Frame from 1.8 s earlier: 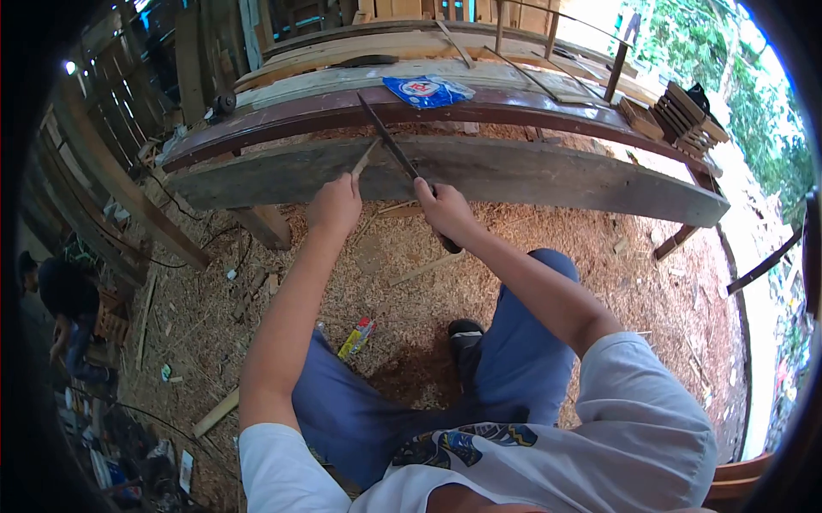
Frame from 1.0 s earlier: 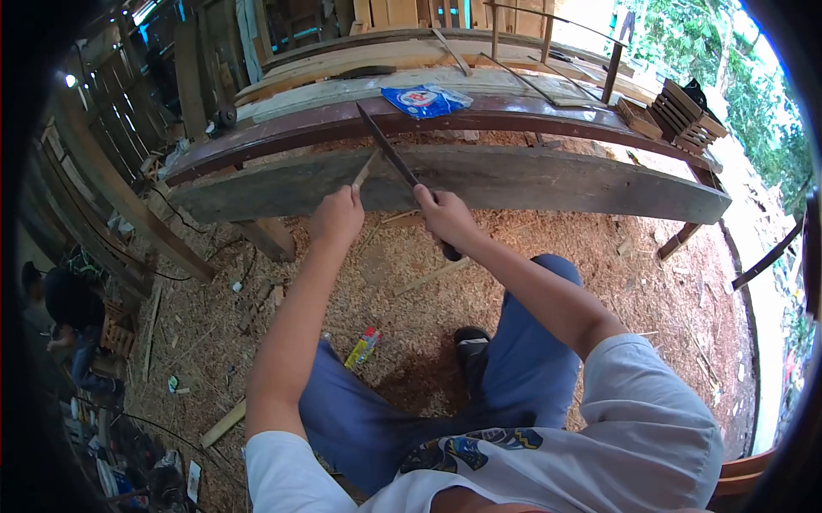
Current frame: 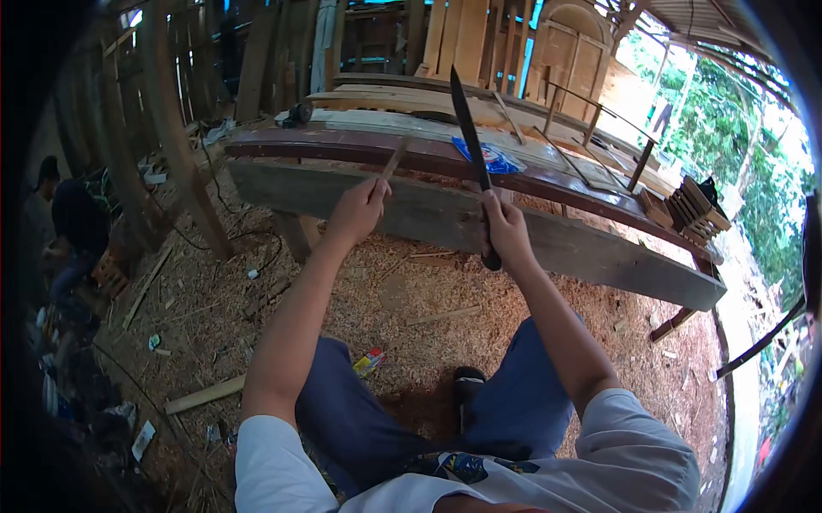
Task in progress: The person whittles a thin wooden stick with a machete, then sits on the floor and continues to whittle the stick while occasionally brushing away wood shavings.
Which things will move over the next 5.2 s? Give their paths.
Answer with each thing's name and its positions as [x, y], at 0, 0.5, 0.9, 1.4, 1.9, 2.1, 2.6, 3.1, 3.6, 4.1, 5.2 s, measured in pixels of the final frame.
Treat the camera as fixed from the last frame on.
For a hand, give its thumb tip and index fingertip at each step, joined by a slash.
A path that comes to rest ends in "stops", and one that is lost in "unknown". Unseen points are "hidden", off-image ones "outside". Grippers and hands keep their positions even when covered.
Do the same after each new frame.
black-handled machete: [480, 167] [394, 170] [331, 173] [308, 202] [281, 261] [257, 297] [232, 331] [167, 392] [190, 407] [199, 414] [196, 465]
thin flat wooden stick: [385, 176] [311, 187] [287, 267] [236, 272] [189, 349] [163, 397] [143, 429] [187, 457] [193, 467] [201, 466] [264, 507]
left hand: [383, 183]/[386, 195] [314, 200]/[313, 203] [291, 208]/[301, 215] [196, 227]/[213, 229] [100, 362]/[102, 354] [85, 438]/[83, 433] [90, 420]/[90, 406] [165, 452]/[164, 450] [182, 468]/[176, 463] [184, 458]/[179, 459] [247, 504]/[242, 504]
right hand: [487, 190]/[482, 215] [418, 182]/[419, 228] [345, 170]/[348, 215] [318, 200]/[319, 228] [291, 289]/[312, 285] [286, 328]/[294, 320] [262, 358]/[277, 355] [189, 417]/[203, 409] [211, 425]/[222, 419] [223, 432]/[236, 425] [216, 480]/[235, 471]

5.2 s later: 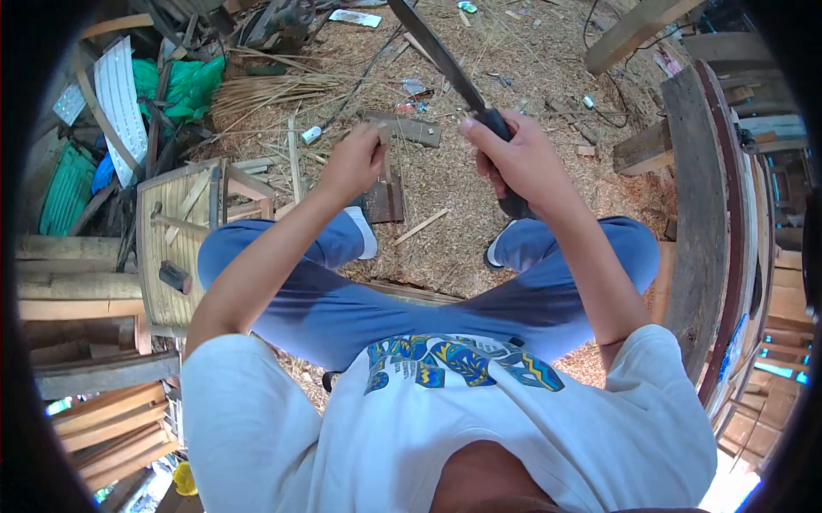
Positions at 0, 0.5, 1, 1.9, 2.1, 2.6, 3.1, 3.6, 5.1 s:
black-handled machete: [467, 92] [444, 106] [389, 126] [384, 142] [383, 146] [390, 147] [386, 142] [385, 145] [434, 136]
thin flat wooden stick: [387, 167] [384, 163] [391, 170] [400, 170] [401, 170] [403, 172] [396, 160] [399, 157] [382, 146]
left hand: [382, 147]/[379, 140] [379, 150]/[377, 144] [379, 162]/[385, 154] [387, 158]/[387, 155] [391, 160]/[391, 156] [393, 161]/[394, 156] [376, 154]/[381, 143] [379, 152]/[375, 139] [354, 121]/[350, 118]
right hand: [462, 123]/[475, 145] [454, 146]/[435, 172] [411, 183]/[408, 196] [405, 194]/[410, 194] [404, 195]/[413, 204] [406, 193]/[412, 200] [406, 191]/[412, 203] [405, 194]/[410, 204] [439, 161]/[426, 189]

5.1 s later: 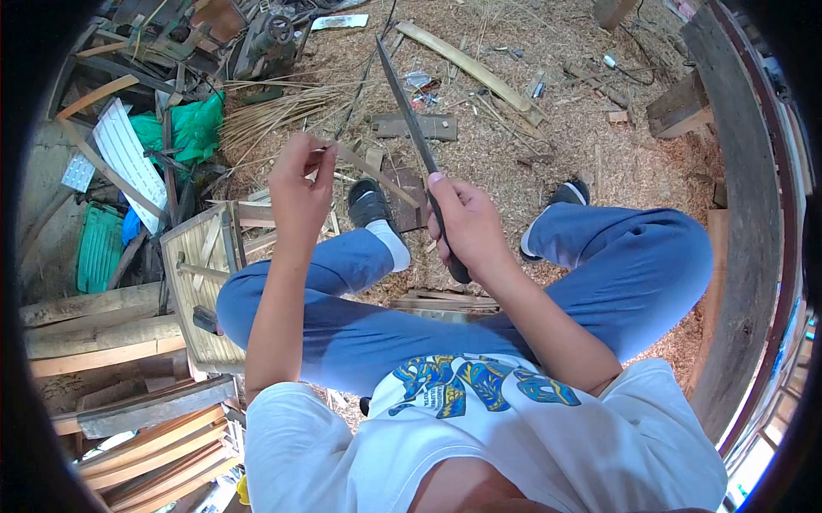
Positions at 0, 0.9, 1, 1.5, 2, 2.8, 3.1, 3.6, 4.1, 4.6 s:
black-handled machete: [423, 146] [435, 161] [445, 162] [428, 168] [418, 170] [391, 169] [382, 171] [368, 165] stops
thin flat wooden stick: [369, 169] [304, 171] [310, 180] [355, 181] [372, 189] [373, 179] [375, 174] [392, 176] stops
left hand: [331, 149]/[324, 147] [180, 167]/[173, 173] [186, 160]/[178, 161] [292, 140]/[283, 132] [347, 158]/[343, 151] [347, 152]/[343, 146] [347, 155]/[344, 150] [354, 162]/[350, 151] [355, 163]/[352, 155] [356, 164]/[352, 159]
right hand: [433, 176]/[427, 210] [418, 192]/[430, 209] [422, 192]/[434, 207] [414, 198]/[425, 212] [406, 207]/[419, 215] [395, 219]/[409, 223] [391, 224]/[410, 227] [390, 228]/[417, 231] stops

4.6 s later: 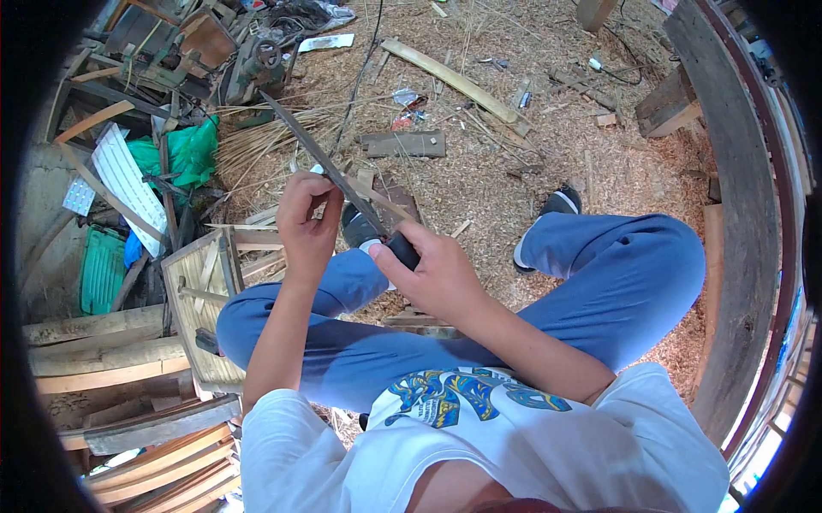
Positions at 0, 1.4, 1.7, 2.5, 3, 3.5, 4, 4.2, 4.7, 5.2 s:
black-handled machete: [347, 190] [342, 185] [346, 188] [348, 187] [358, 190] [372, 192] [378, 201] [381, 192] [386, 178] [393, 192]
thin flat wooden stick: [375, 198] [370, 198] [372, 198] [375, 202] [381, 204] [394, 208] [398, 216] [401, 206] [396, 200] [404, 203]
left hand: [339, 191]/[333, 187] [339, 191]/[332, 188] [341, 191]/[333, 189] [341, 189]/[334, 190] [291, 174]/[287, 170] [419, 81]/[412, 63] [422, 110]/[433, 91] [436, 8]/outside outside [433, 113]/[446, 91]
right hand: [373, 253]/[401, 254] [374, 253]/[402, 254] [374, 253]/[403, 252] [378, 247]/[405, 250] [384, 246]/[411, 248] [398, 244]/[422, 249] [399, 249]/[427, 259] [405, 245]/[436, 259] [408, 234]/[430, 245] [410, 233]/[433, 248]

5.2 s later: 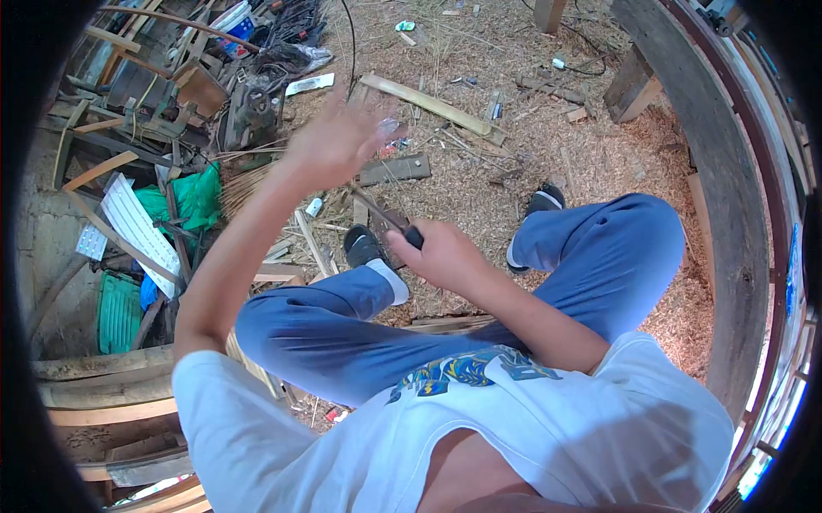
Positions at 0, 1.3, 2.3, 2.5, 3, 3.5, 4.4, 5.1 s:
black-handled machete: [374, 206] [352, 220] [379, 232] [378, 233] [366, 233] [420, 252] stops
thin flat wooden stick: [384, 214] [360, 213] [356, 221] [349, 225] [344, 220] [358, 215] [351, 216] [347, 217]
left hand: [393, 137]/[405, 116] [326, 215]/[320, 206] [323, 218]/[318, 217] [318, 220]/[313, 218] [297, 220]/[292, 222] [314, 218]/[310, 220] [303, 219]/[298, 223] [303, 218]/[297, 222]
right hand: [391, 238]/[414, 250] [372, 259]/[402, 265] [395, 261]/[414, 270] [399, 269]/[414, 271] [400, 268]/[405, 265] [444, 280]/[452, 279] stops

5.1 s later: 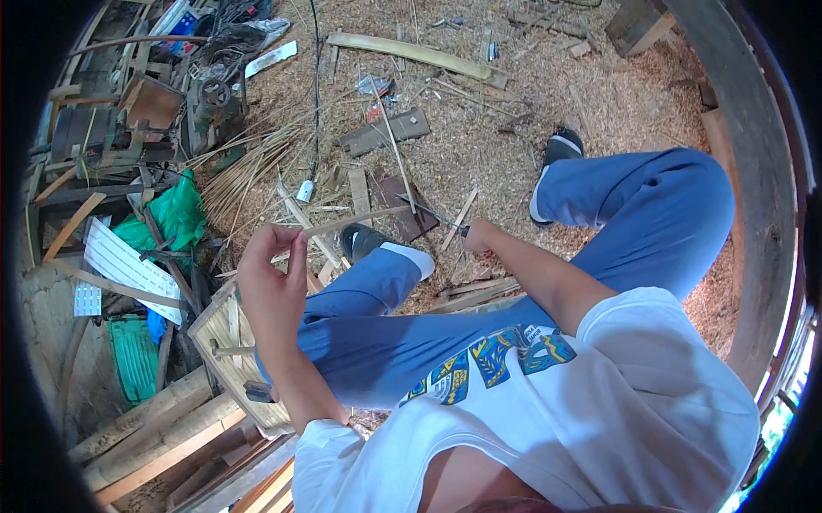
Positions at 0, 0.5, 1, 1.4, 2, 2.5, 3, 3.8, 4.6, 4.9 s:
black-handled machete: [437, 217] [449, 180] [496, 113] [443, 200] [410, 195] [390, 210] [401, 211] [386, 215] [378, 214] [377, 214]
thin flat wooden stick: [356, 219] [348, 240] [346, 238] [352, 227] [366, 211] [374, 213] [387, 213] [395, 214] [401, 206] hidden
left hand: [301, 235]/[294, 241] [293, 239]/[286, 240] [295, 218]/[287, 215] [300, 204]/[293, 196] [311, 196]/[306, 190] [332, 213]/[326, 206] [346, 208]/[341, 202] [351, 209]/[347, 204] [355, 211]/[353, 200] unknown
right hand: [468, 246]/[475, 245] [472, 203]/[480, 202] [478, 137]/[488, 147] [436, 230]/[445, 234] [420, 242]/[433, 242] [414, 268]/[421, 249] [424, 268]/[434, 255] [417, 276]/[441, 269] [416, 264]/[439, 263] [417, 267]/[440, 265]

